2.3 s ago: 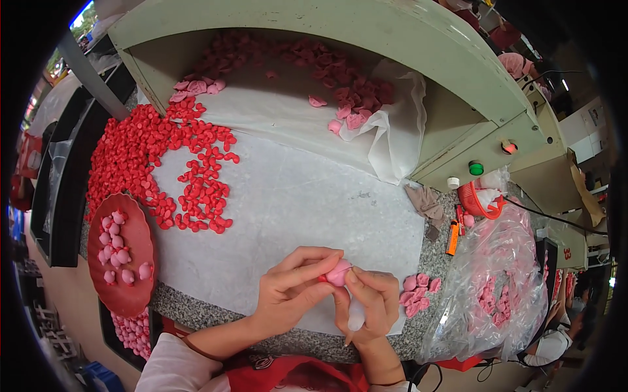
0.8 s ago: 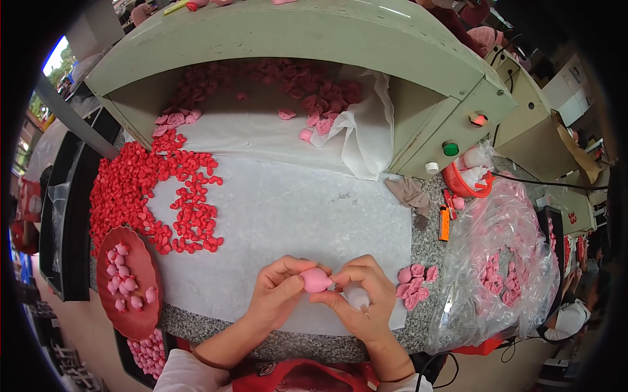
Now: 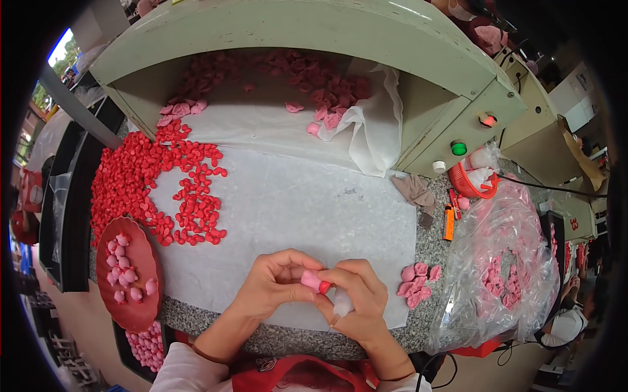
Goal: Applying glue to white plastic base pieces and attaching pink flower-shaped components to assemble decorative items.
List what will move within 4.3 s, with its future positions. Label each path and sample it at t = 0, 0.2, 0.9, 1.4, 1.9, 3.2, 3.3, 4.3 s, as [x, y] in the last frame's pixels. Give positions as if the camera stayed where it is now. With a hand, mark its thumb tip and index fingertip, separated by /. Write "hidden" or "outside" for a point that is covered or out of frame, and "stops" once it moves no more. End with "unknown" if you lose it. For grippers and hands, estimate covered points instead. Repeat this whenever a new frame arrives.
pink toy figure with red feet: [314, 281] [314, 281] [317, 272] [316, 273] [313, 276] [302, 267] stops
left hand: [314, 294]/[317, 266] [317, 293]/[318, 267] [302, 275]/[321, 257] [312, 283]/[322, 262] [313, 286]/[320, 269] [284, 268]/[300, 267] [284, 267]/[301, 265] [288, 258]/[303, 262]
right hand: [314, 292]/[323, 274] [322, 289]/[321, 271] [313, 285]/[335, 272] [316, 286]/[332, 273] [319, 286]/[328, 277] [311, 280]/[321, 278] stops

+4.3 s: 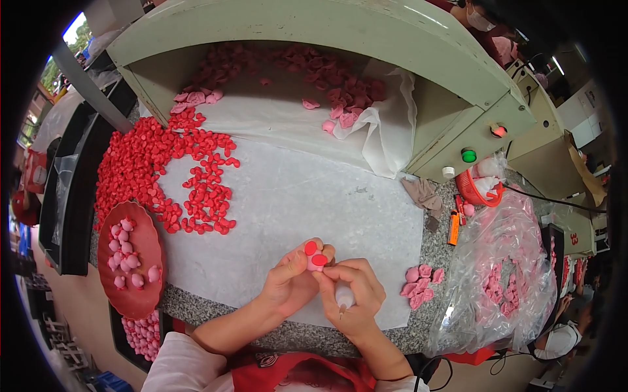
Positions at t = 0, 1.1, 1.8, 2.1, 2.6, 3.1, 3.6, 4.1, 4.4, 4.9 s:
small white glue bottle: [344, 297] [346, 297] [347, 300] [354, 287] [357, 288] [351, 276] [349, 264] [370, 273] [371, 271] [367, 267]
pink toy figure with red feet: [315, 257] [320, 273] [323, 270] [333, 265] [340, 268] [335, 259] [329, 260] stops
left hand: [300, 251]/[313, 256] [314, 280]/[323, 269] [323, 284]/[328, 265] [335, 283]/[340, 252] [328, 281]/[336, 268] [329, 272]/[328, 259] [331, 271]/[324, 251] [329, 268]/[328, 239] [329, 274]/[331, 245] [320, 267]/[321, 240]
right hand: [320, 271]/[330, 269] [315, 282]/[335, 267] [324, 279]/[338, 271] [324, 272]/[346, 261] [322, 272]/[350, 261] [320, 267]/[336, 250] [318, 269]/[321, 247] [338, 264]/[336, 245] [337, 265]/[334, 250] [333, 262]/[331, 248]

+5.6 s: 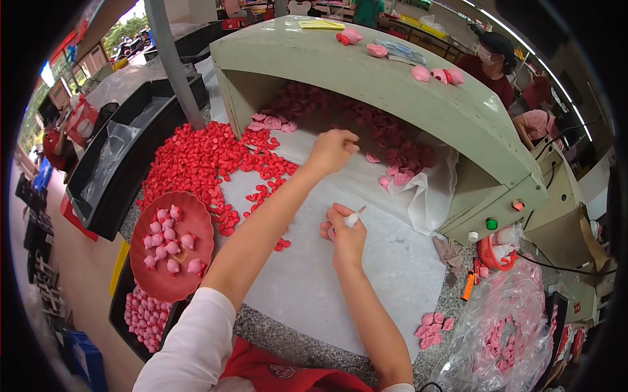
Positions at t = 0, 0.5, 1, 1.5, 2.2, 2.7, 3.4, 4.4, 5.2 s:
small white glue bottle: [351, 220] [314, 188] [402, 267] [401, 305] [397, 307] [382, 301] [379, 298] [374, 310] [389, 332]
pink plastic half shell: [372, 158] [275, 124] [349, 252] [369, 283] [367, 285] [363, 288] [364, 283] [368, 272] hidden
red plastic feet piece: hidden hidden [383, 254] [382, 292] [376, 291] [371, 294] [370, 290] [364, 283] hidden
left hand: [350, 148]/[350, 138] [266, 122]/[276, 114] [351, 263]/[357, 241] [361, 290]/[371, 271] [364, 291]/[374, 279] [363, 294]/[369, 283] [365, 289]/[368, 280] [356, 268]/[369, 264] unknown
right hand: [330, 212]/[332, 208] [308, 192]/[318, 183] [379, 252]/[381, 249] [370, 297]/[383, 288] [367, 299]/[377, 289] [359, 296]/[372, 292] [358, 292]/[374, 287] [363, 295]/[381, 282] [375, 326]/[391, 312]

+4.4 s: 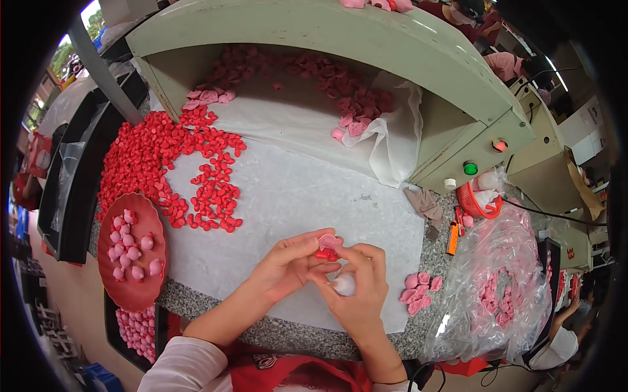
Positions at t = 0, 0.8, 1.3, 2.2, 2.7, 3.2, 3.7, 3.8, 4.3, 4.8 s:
small white glue bottle: [343, 285] [362, 312] [360, 312] [361, 309] [357, 311] [361, 311] [361, 313] [361, 311] [368, 309] [371, 306]
pink plastic half shell: [330, 242] hidden hidden [333, 253] [333, 258] [335, 256] [334, 257] [334, 257] [334, 256] [329, 256]
right hand: [329, 269]/[345, 253] [346, 306]/[360, 289] [344, 303]/[357, 288] [345, 300]/[358, 285] [343, 302]/[358, 286] [345, 303]/[359, 288] [345, 302]/[358, 286] [346, 300]/[361, 284] [351, 297]/[366, 283] [356, 296]/[372, 282]

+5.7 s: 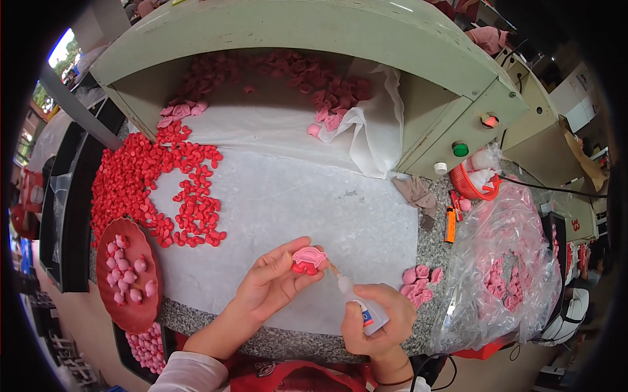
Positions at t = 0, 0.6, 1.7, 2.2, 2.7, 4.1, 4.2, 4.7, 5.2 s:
small white glue bottle: [366, 312] [365, 312] [363, 311] [356, 316] [357, 316] [484, 255] [477, 248] [445, 267] [370, 254]
pink plastic half shell: [311, 258] [309, 255] [309, 255] [310, 254] hidden [305, 249] [304, 249] [303, 247] [302, 243]
red plastic feet piece: [305, 269] [304, 266] [305, 266] [306, 266] hidden [300, 259] stops
pink plastic half shell: [436, 275] [436, 275] [436, 275] [436, 275] [436, 275] [436, 275] [436, 275] [436, 263] [333, 253]
right hand: [348, 300]/[363, 285] [347, 301]/[362, 287] [346, 300]/[360, 287] [341, 305]/[351, 290] [341, 305]/[353, 290] [474, 245]/[476, 239] [465, 243]/[467, 239] [422, 266]/[432, 262] [340, 260]/[337, 241]

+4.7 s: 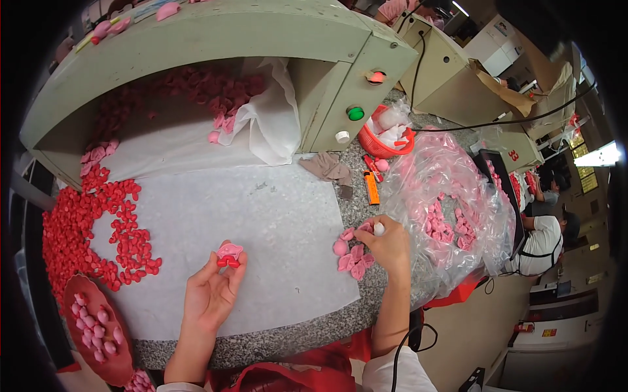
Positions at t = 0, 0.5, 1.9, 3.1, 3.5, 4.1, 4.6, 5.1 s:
small white glue bottle: [379, 229] [292, 238] [280, 296] [282, 306] [293, 280] [294, 277] [282, 284] [282, 273]
pink plastic half shell: [231, 251] [227, 247] [242, 262] [238, 269] [243, 276] [247, 283] [231, 268] [238, 261]
red plastic feet piece: [228, 262] [228, 259] hidden hidden hidden hidden [249, 275] [252, 258]
pink plastic half shell: [366, 228] [252, 247] [237, 268] [230, 275] [238, 281] [243, 288] [230, 272] [229, 268]
left hand: [209, 252]/[224, 242] [204, 249]/[223, 237] [232, 272]/[242, 253] [239, 285]/[236, 260] [235, 290]/[236, 268] [255, 302]/[244, 272] [239, 285]/[241, 262] [240, 273]/[243, 245]
right hand: [355, 235]/[365, 229] [265, 252]/[259, 235] [256, 278]/[249, 261] [254, 283]/[253, 270] [255, 294]/[262, 272] [259, 297]/[265, 276] [247, 299]/[256, 274] [253, 271]/[261, 256]

